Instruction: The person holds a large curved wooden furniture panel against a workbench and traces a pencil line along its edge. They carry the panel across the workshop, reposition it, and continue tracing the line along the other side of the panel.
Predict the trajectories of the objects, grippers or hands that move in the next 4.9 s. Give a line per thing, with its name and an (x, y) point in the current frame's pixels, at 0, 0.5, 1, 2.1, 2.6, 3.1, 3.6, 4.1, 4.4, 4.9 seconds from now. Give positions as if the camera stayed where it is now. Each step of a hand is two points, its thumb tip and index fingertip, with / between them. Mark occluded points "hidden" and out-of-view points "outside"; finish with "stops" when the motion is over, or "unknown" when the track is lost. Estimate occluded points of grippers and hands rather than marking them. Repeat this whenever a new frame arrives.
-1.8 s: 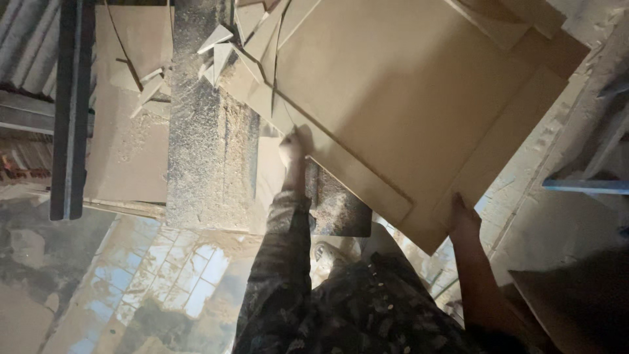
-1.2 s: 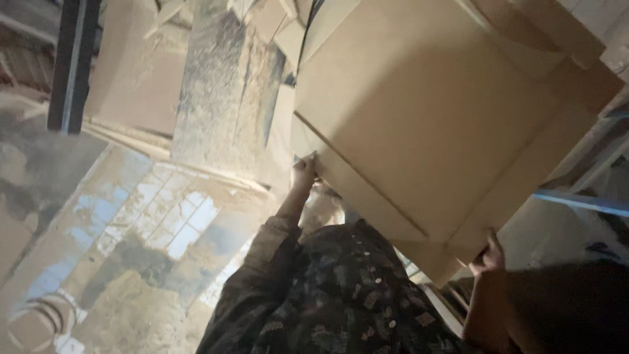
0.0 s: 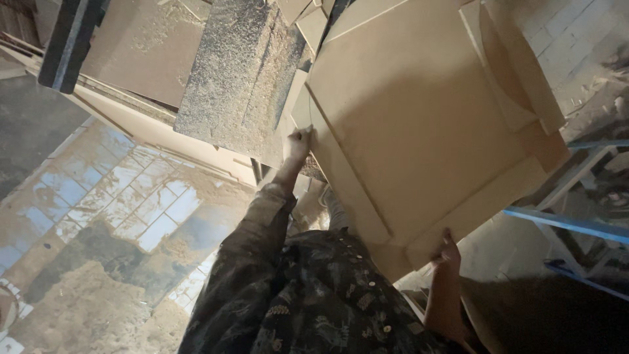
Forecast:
large curved wooden panel: (418, 120) (416, 117) (411, 127) (426, 80) (422, 107) (420, 107) (416, 101) (416, 109) (417, 104) (419, 81)
left hand: (312, 120)/(313, 131) (309, 104)/(306, 119) (319, 131)/(313, 139) (331, 74)/(325, 92) (322, 106)/(318, 116) (316, 105)/(314, 116) (316, 107)/(314, 122) (314, 159)/(309, 168) (309, 141)/(305, 150) (315, 103)/(311, 114)
right hand: (448, 222)/(438, 219) (434, 227)/(423, 222) (426, 231)/(417, 225) (409, 204)/(417, 196) (440, 222)/(432, 210) (450, 215)/(445, 211) (452, 218)/(445, 216) (444, 223)/(436, 221) (434, 217)/(429, 217) (437, 189)/(427, 187)

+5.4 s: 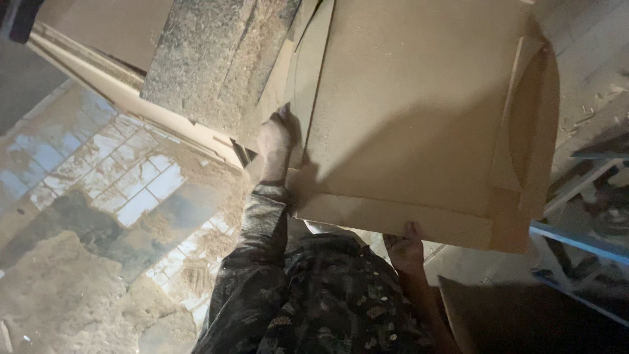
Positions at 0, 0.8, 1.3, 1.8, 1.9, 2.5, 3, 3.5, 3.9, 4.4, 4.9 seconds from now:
large curved wooden panel: (413, 93) (414, 92) (414, 96) (410, 100) (409, 101) (416, 92) (451, 31) (483, 9) (426, 104) (427, 87) (406, 95)
left hand: (286, 108)/(283, 119) (281, 78)/(277, 95) (331, 210)/(328, 171) (316, 215)/(325, 185) (317, 209)/(325, 183) (319, 195)/(327, 173) (334, 144)/(347, 104) (352, 117)/(373, 79) (336, 197)/(345, 169) (317, 181)/(331, 154) (321, 174)/(319, 181)
right hand: (413, 220)/(404, 216) (416, 241)/(411, 230) (410, 233)/(402, 228) (402, 239)/(394, 235) (403, 241)/(395, 237) (403, 234)/(396, 231) (416, 172)/(418, 165) (448, 148)/(447, 141) (521, 265)/(515, 256) (573, 209)/(554, 202) (530, 213)/(505, 211)

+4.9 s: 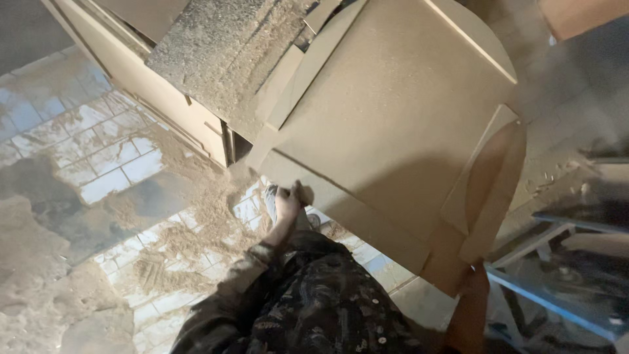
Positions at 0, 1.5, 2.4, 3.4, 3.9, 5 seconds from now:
large curved wooden panel: (388, 123) (389, 120) (389, 123) (438, 78) (416, 111) (394, 136)
left hand: (300, 179)/(297, 186) (287, 147)/(283, 158) (293, 142)/(291, 160) (335, 65)/(334, 83) (310, 114)/(301, 128) (290, 139)/(281, 150)
right hand: (481, 249)/(461, 245) (442, 269)/(427, 260) (433, 260)/(423, 258) (459, 221)/(452, 217) (438, 255)/(444, 248) (437, 257)/(433, 264)

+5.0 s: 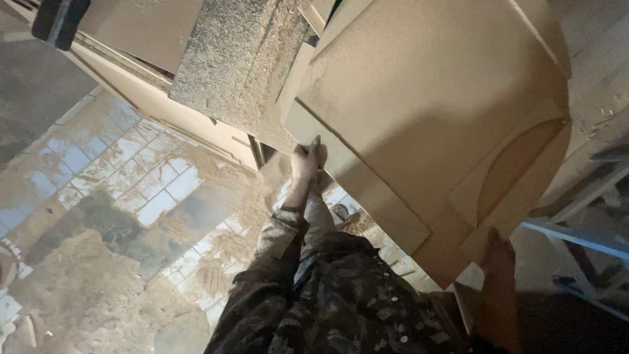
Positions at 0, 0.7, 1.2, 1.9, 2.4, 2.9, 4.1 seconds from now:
large curved wooden panel: (428, 108) (430, 111) (431, 105) (426, 112) (430, 92) (446, 60) (431, 100)
left hand: (319, 135)/(312, 147) (313, 122)/(306, 136) (312, 103)/(306, 115) (323, 135)/(317, 146) (327, 104)/(320, 113) (348, 48)/(339, 66) (319, 96)/(316, 112)
right hand: (495, 227)/(491, 233) (465, 237)/(474, 225) (466, 228)/(460, 225) (446, 240)/(444, 241) (439, 224)/(437, 224) (451, 191)/(448, 190) (451, 231)/(441, 224)

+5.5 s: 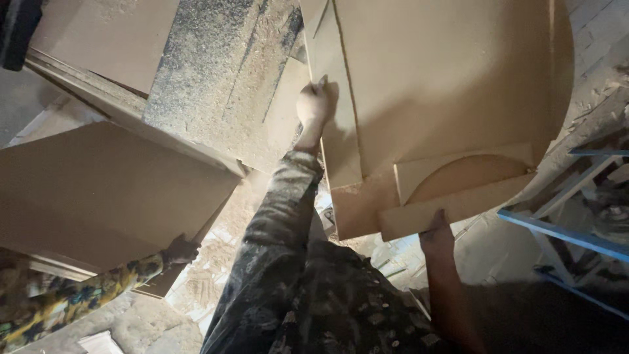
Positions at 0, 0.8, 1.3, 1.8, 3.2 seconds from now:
large curved wooden panel: (437, 59) (427, 91) (424, 100) (427, 87) (428, 96)
left hand: (326, 74)/(324, 86) (314, 91)/(313, 104) (304, 163)/(302, 166) (307, 136)/(305, 139) (285, 123)/(283, 128)
right hand: (444, 207)/(433, 200) (454, 230)/(449, 222) (446, 240)/(440, 233) (443, 229)/(437, 221) (404, 235)/(394, 230)

